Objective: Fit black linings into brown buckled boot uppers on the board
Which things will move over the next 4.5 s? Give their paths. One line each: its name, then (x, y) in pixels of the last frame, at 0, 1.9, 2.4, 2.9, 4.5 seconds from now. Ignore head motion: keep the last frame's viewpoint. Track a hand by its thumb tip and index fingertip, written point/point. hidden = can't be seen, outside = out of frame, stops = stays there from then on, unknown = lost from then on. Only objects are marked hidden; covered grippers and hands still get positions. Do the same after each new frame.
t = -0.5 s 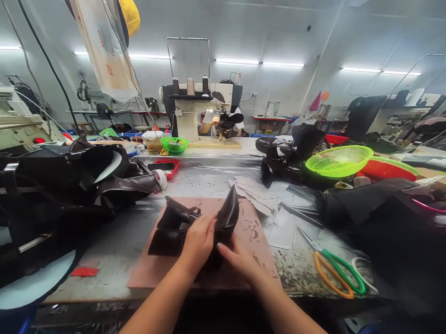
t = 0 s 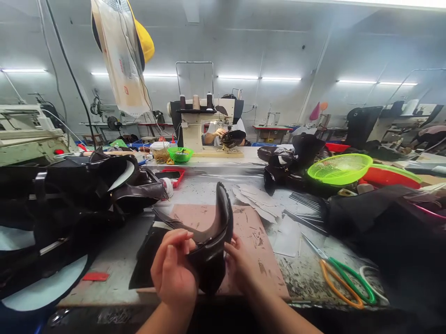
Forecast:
brown buckled boot upper: (199, 249) (195, 235) (195, 234) (198, 235) (216, 238)
white stiffener insert: hidden hidden hidden (302, 236) (225, 256)
left hand: (172, 248)/(187, 238) (223, 241)/(225, 228) (228, 245)/(224, 232) (228, 247)/(226, 234) (237, 310)/(227, 268)
right hand: (222, 244)/(222, 233) (220, 197)/(221, 190) (268, 204)/(268, 203) (293, 209)/(297, 209) (234, 247)/(227, 229)

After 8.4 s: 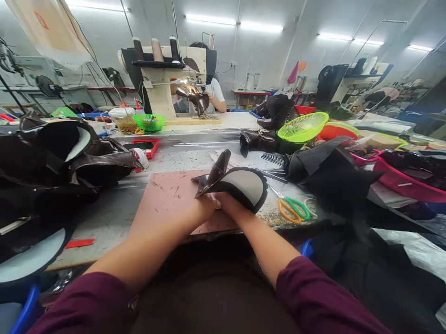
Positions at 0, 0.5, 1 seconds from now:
brown buckled boot upper: (229, 184) (197, 182) (182, 188)
left hand: (219, 204)/(218, 196) (215, 217)/(214, 215) unknown
right hand: (215, 193)/(208, 192) (215, 214)/(218, 222) (206, 210)/(210, 173)

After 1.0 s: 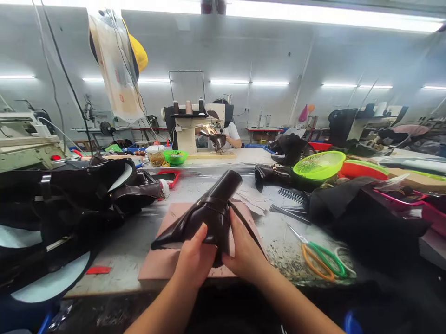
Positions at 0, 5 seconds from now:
brown buckled boot upper: (206, 221) (157, 203)
right hand: (226, 247)/(231, 209) (252, 235)/(242, 214)

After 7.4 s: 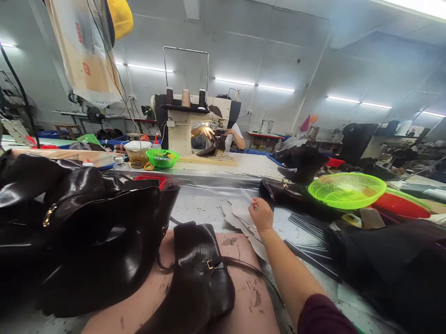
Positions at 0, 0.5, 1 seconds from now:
brown buckled boot upper: (195, 283) (178, 303) (177, 311)
left hand: (196, 251)/(198, 241) outside/(222, 299) outside/(227, 333)
right hand: (251, 203)/(252, 202) (266, 314)/(273, 296) outside/(260, 319)

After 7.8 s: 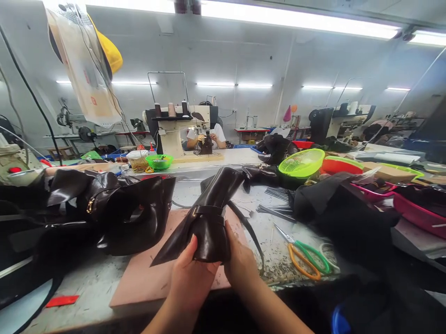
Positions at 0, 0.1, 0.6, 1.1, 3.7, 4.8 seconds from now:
brown buckled boot upper: (206, 221) (202, 219) (197, 225) (205, 217) hidden hidden
right hand: (230, 245)/(230, 219) (228, 245)/(226, 218) (230, 245)/(224, 224) (225, 245)/(221, 223) (128, 331)/outside (186, 256)/(187, 223)

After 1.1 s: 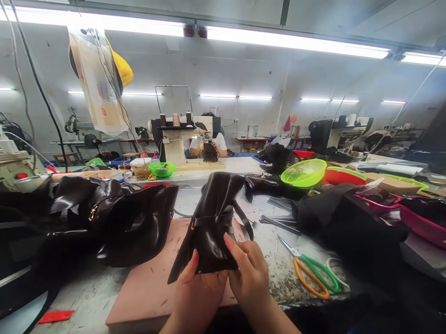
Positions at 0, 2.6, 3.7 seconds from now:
right hand: (231, 257)/(228, 235) outside (190, 268)/(192, 233)

